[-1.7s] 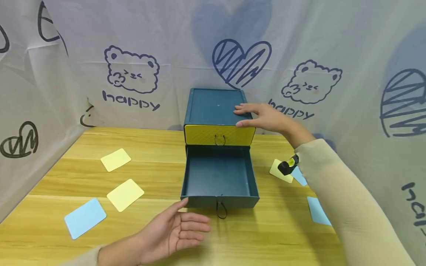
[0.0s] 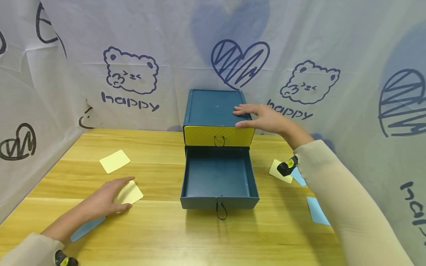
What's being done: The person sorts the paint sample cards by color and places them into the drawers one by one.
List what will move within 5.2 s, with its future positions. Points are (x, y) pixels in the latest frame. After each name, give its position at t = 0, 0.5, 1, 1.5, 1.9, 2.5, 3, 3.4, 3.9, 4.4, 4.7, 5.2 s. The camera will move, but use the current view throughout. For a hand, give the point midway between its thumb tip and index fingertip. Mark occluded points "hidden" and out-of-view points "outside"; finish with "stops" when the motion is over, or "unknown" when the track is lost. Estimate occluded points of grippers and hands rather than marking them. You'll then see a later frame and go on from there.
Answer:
yellow paint sample card: (128, 194) (126, 194) (135, 176) (169, 160) (201, 162) (204, 166) stops
left hand: (137, 188) (133, 188) (140, 173) (175, 161) (204, 164) (205, 162) (179, 156) (154, 153) (131, 154) (122, 157) stops

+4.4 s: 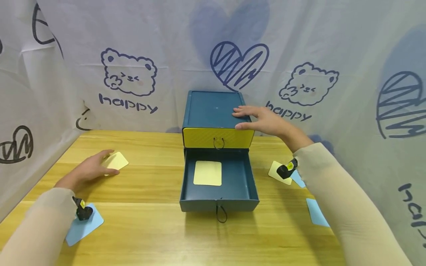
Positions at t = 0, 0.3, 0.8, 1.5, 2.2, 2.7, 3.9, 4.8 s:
yellow paint sample card: (116, 162) (116, 163) (116, 165) (114, 165) (117, 155) (145, 146) (230, 173) (229, 183)
left hand: (121, 159) (123, 157) (124, 159) (122, 160) (127, 150) (157, 146) (234, 173) (211, 126)

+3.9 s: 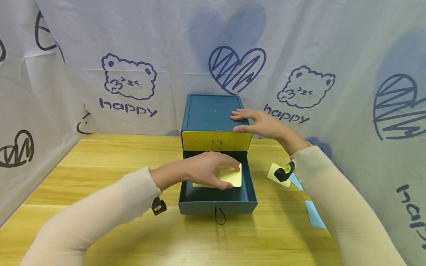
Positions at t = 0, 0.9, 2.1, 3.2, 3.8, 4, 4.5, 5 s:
yellow paint sample card: (229, 175) (228, 184) stops
left hand: (233, 175) (210, 129) (202, 120) stops
right hand: (230, 125) (230, 125) (246, 124) (269, 168) (268, 171) (267, 171) (265, 169) (265, 168)

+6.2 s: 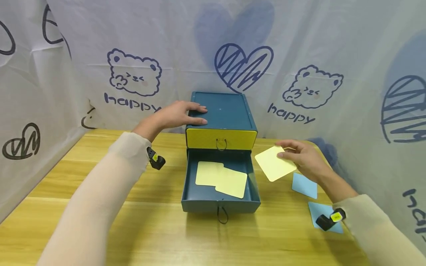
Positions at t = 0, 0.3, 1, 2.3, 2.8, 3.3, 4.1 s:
dark blue drawer: (221, 205) (221, 205) (221, 205) (221, 205) (221, 205) (221, 203) (219, 173)
yellow paint sample card: (276, 163) (259, 168) (215, 186) stops
right hand: (271, 150) (254, 153) (228, 163) (232, 223) (222, 212) (218, 207) (216, 176)

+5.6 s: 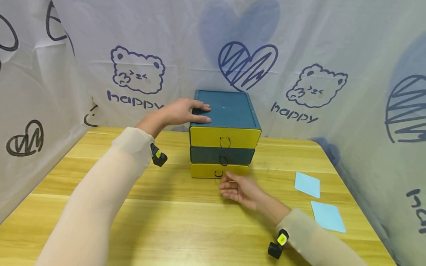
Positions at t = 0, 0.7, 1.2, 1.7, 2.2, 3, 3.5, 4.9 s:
yellow drawer: (220, 171) (220, 174) (221, 190) (220, 208) (222, 214) stops
right hand: (222, 174) (214, 177) (214, 195) (214, 214) (221, 224) (277, 200) (306, 200) (319, 215)

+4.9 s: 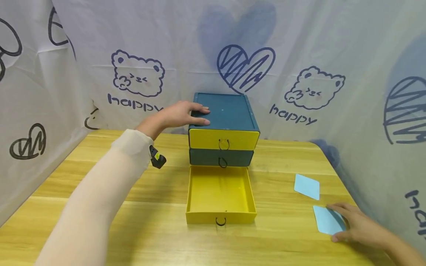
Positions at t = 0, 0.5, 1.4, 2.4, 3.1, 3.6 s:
light blue paint sample card: (329, 220) (331, 226) (327, 223) (267, 188) (234, 183) (230, 191)
right hand: (321, 217) (320, 221) (313, 216) (259, 185) (228, 183) (234, 181)

